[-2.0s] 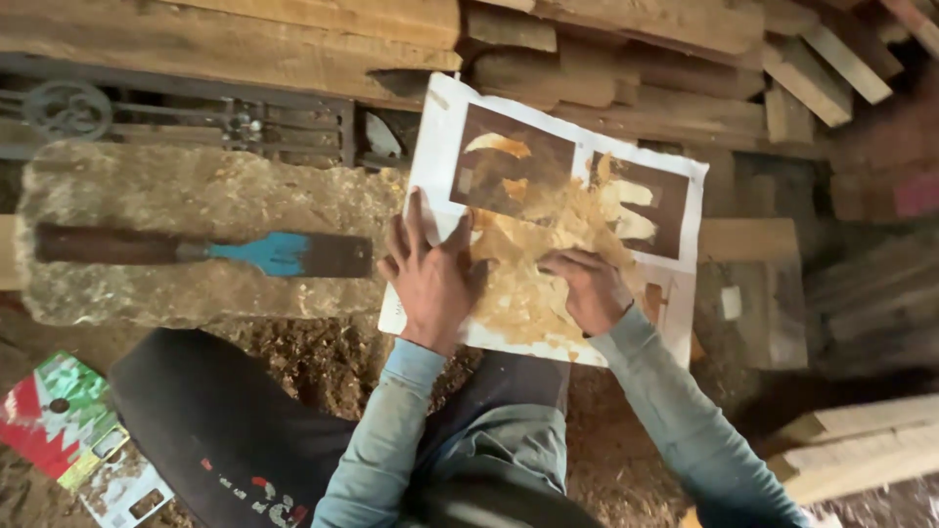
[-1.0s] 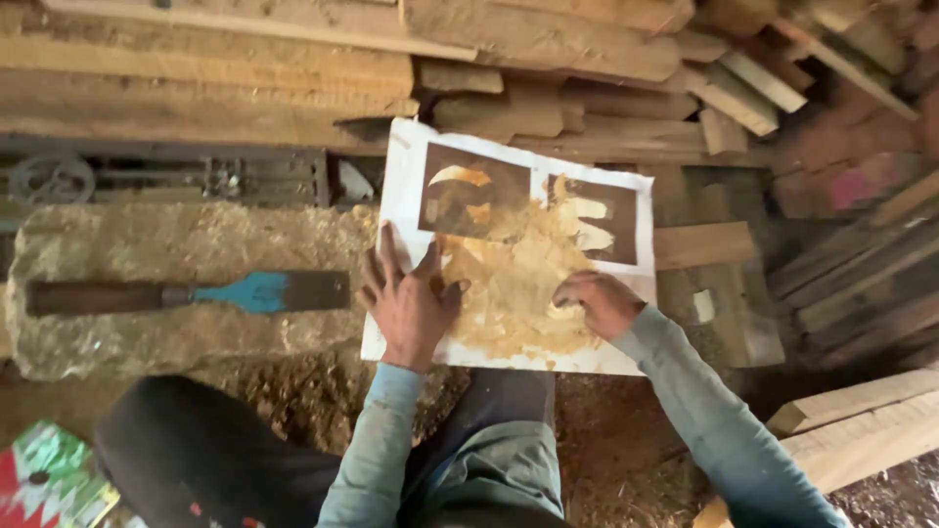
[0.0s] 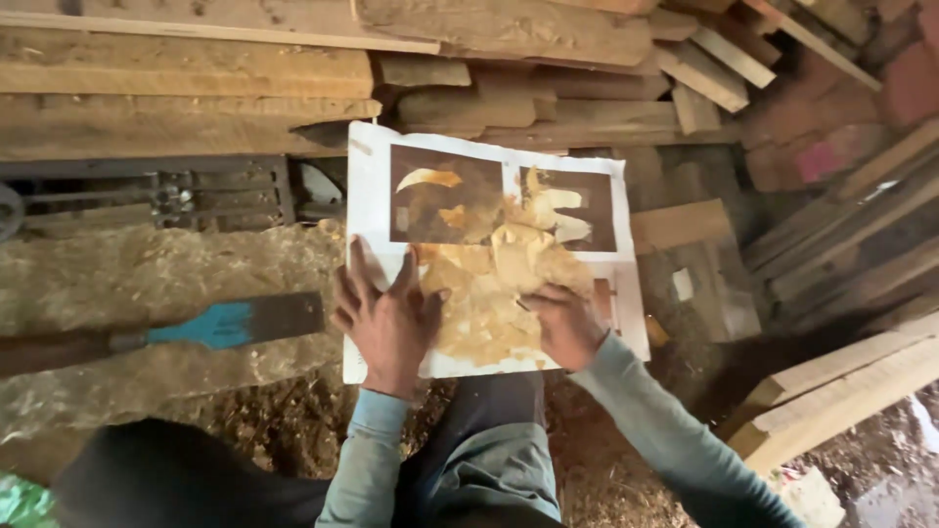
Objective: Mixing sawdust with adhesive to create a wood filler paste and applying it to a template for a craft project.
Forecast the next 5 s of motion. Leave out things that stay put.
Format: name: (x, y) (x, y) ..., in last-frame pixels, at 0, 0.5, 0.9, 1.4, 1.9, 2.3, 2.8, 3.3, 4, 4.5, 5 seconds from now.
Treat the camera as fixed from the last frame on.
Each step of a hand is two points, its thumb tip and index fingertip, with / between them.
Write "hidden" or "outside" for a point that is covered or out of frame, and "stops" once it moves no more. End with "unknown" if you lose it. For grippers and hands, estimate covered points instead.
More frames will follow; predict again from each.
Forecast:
small flat scraper: (525, 301) (538, 236) (546, 282) (504, 251) (533, 226) (528, 317) (531, 243) (545, 240) (549, 317) (553, 267) (581, 264)
right hand: (549, 314)/(525, 294) (554, 254)/(531, 233) (562, 287)/(540, 275) (528, 262)/(501, 243) (541, 247)/(527, 229) (553, 330)/(530, 307) (555, 262)/(526, 242) (566, 249)/(548, 236) (577, 310)/(544, 301) (559, 281)/(557, 269) (587, 275)/(582, 263)

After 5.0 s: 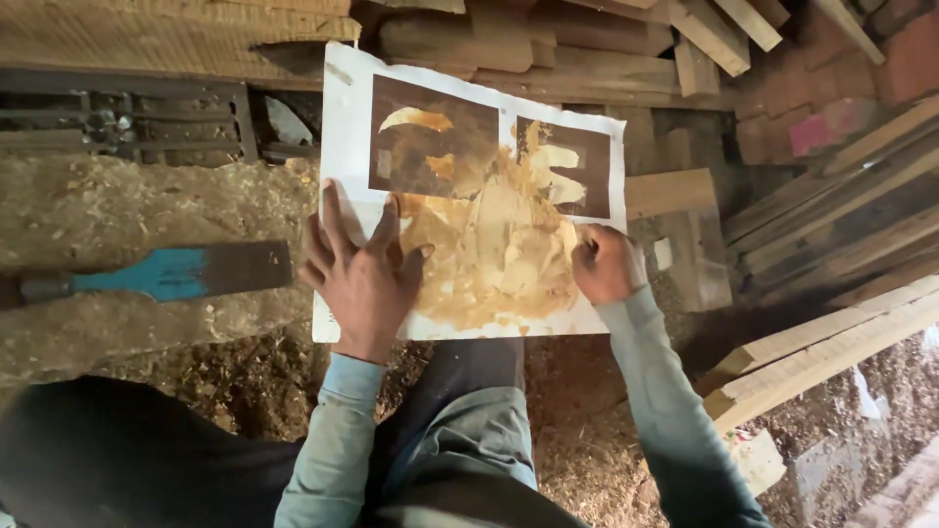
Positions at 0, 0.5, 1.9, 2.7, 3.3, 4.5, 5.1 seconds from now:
printed paper sheet smeared with filler: (472, 205) (462, 187) (481, 209) (481, 205) (477, 210) (482, 219) (479, 231)
small flat scraper: (572, 236) (532, 233) (594, 256) (518, 234) (539, 312) (515, 258) (594, 245)
left hand: (427, 253)/(396, 204) (424, 248)/(394, 201) (433, 255)/(396, 207) (427, 256)/(391, 209) (427, 256)/(392, 209) (409, 314)/(414, 319) (417, 334)/(422, 328)
right hand: (578, 248)/(574, 235) (540, 239)/(541, 237) (605, 265)/(601, 248) (533, 235)/(526, 219) (562, 302)/(541, 296) (519, 298)/(509, 265) (601, 247)/(598, 241)

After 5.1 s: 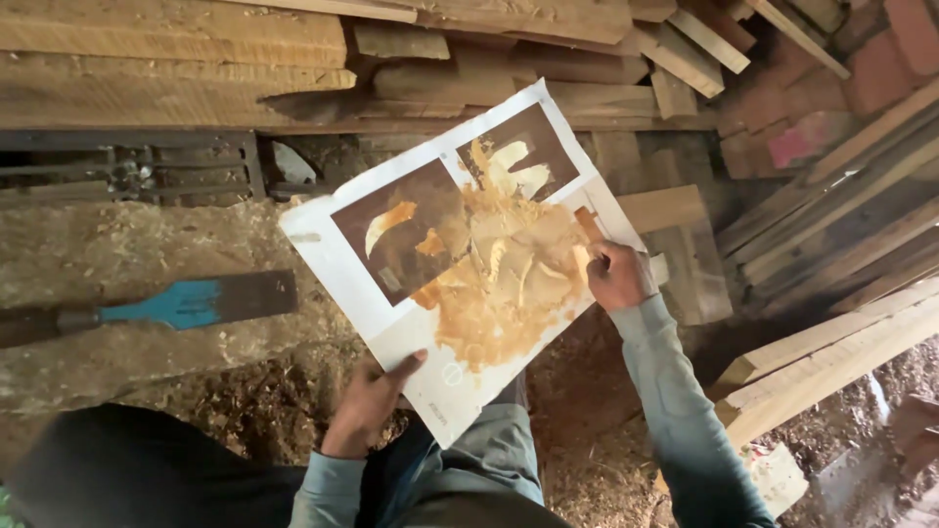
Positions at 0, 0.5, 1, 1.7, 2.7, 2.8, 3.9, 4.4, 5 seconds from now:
printed paper sheet smeared with filler: (472, 252) (446, 260) (445, 258) (449, 262) (452, 253) (445, 251) (454, 255) (452, 252) (453, 245)
small flat scraper: (585, 258) (554, 264) (529, 263) (502, 259) (483, 252) (476, 262) (527, 311) (515, 275) (582, 266)
left hand: (419, 354)/(425, 350) (424, 356)/(431, 345) (406, 369)/(413, 360) (409, 364)/(415, 356) (412, 359)/(412, 344) (411, 360)/(410, 345) (415, 358)/(419, 348) (418, 358)/(423, 347) (430, 367)/(433, 361)
right hand: (592, 259)/(589, 254) (554, 273)/(568, 268) (533, 261)/(535, 257) (521, 266)/(513, 252) (504, 258)/(485, 242) (503, 268)/(480, 252) (563, 302)/(527, 294) (550, 299)/(526, 276) (600, 282)/(595, 266)

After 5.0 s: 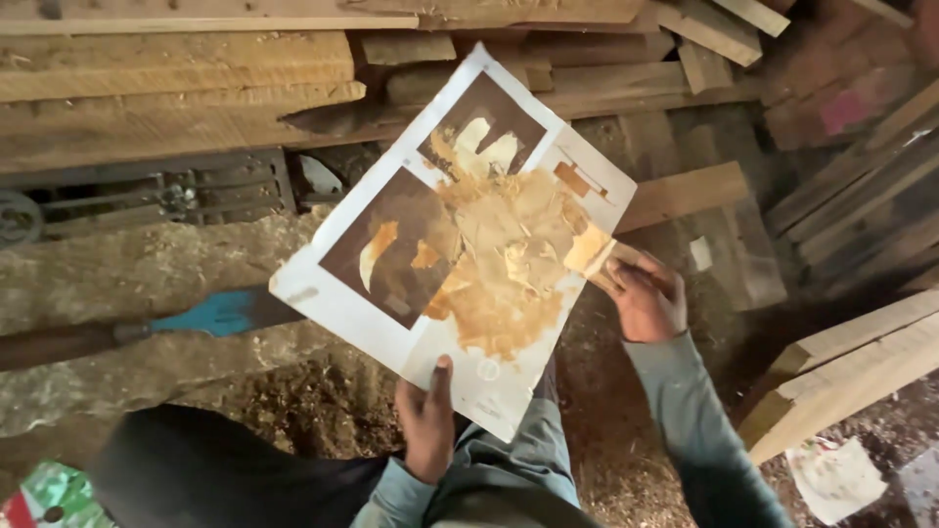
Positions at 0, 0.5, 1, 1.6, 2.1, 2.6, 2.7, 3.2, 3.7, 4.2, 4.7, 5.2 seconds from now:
printed paper sheet smeared with filler: (462, 242) (490, 242) (494, 254) (508, 236) (506, 235) (505, 236) (507, 238) (508, 234) (500, 234) (501, 245) (503, 241) (504, 252)
small flat scraper: (594, 254) (591, 244) (547, 237) (595, 241) (563, 247) (560, 209) (536, 243) (598, 224) (562, 259) (580, 224) (533, 237) (558, 211)
left hand: (446, 363)/(450, 357) (540, 401)/(564, 422) (462, 330)/(423, 234) (481, 331)/(419, 228) (461, 325)/(420, 229) (464, 325)/(418, 222) (461, 322)/(421, 224) (458, 318)/(417, 225) (445, 296)/(413, 224) (461, 320)/(416, 227) stops
right hand: (614, 269)/(607, 252) (609, 263)/(604, 250) (565, 251)/(549, 232) (606, 244)/(600, 225) (584, 246)/(571, 234) (568, 222)/(561, 211) (542, 254)/(533, 249) (608, 225)/(599, 213) (576, 261)/(568, 243) (589, 225)/(585, 222) (549, 236)/(547, 221) (563, 235)/(559, 223)

